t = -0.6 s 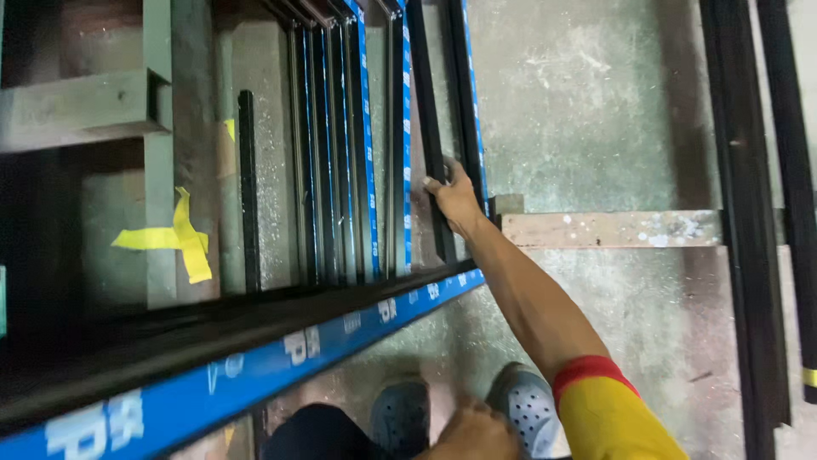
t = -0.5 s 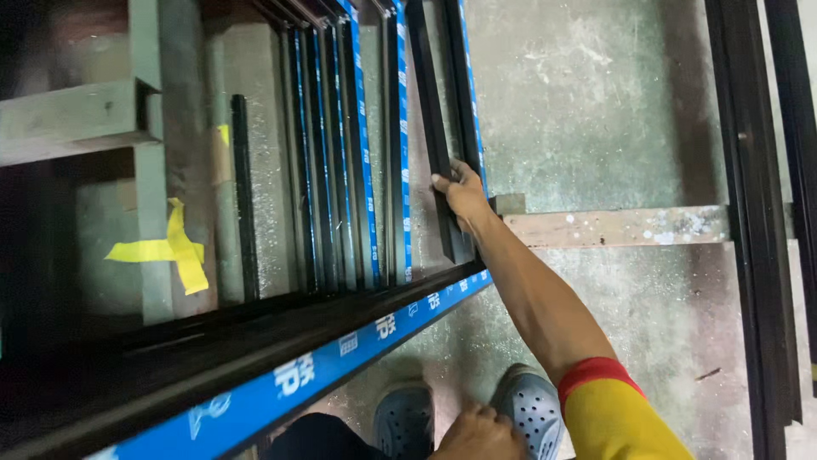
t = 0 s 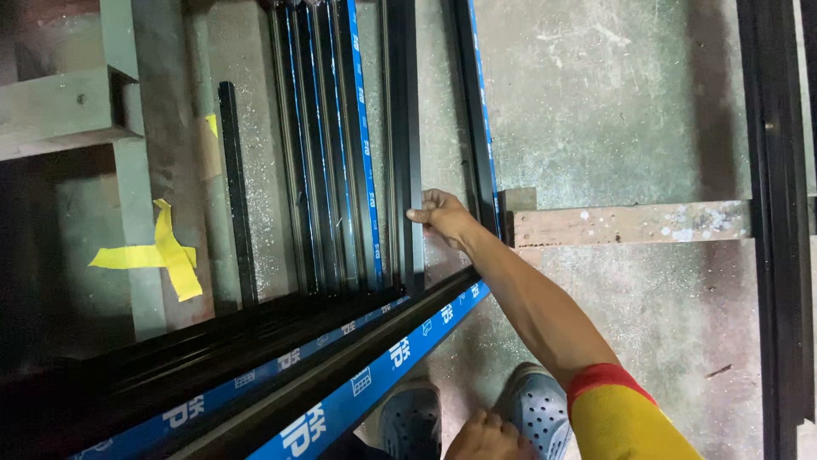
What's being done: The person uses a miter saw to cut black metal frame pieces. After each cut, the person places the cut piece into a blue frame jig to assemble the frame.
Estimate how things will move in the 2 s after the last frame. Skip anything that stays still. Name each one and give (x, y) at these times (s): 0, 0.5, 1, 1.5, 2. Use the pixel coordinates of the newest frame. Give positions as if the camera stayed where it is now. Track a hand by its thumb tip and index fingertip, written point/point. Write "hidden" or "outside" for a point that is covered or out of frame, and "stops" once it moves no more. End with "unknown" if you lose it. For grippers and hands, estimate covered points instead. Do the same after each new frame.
long black metal strip: (407, 144) (403, 149) (400, 158) (400, 185) (402, 182)
left hand: outside/(520, 454) (526, 459)/(513, 455) outside outside (447, 403)/(453, 392)
right hand: (407, 219)/(419, 208) (402, 212)/(415, 201) (394, 210)/(412, 203) (395, 206)/(414, 206) (392, 212)/(416, 205)

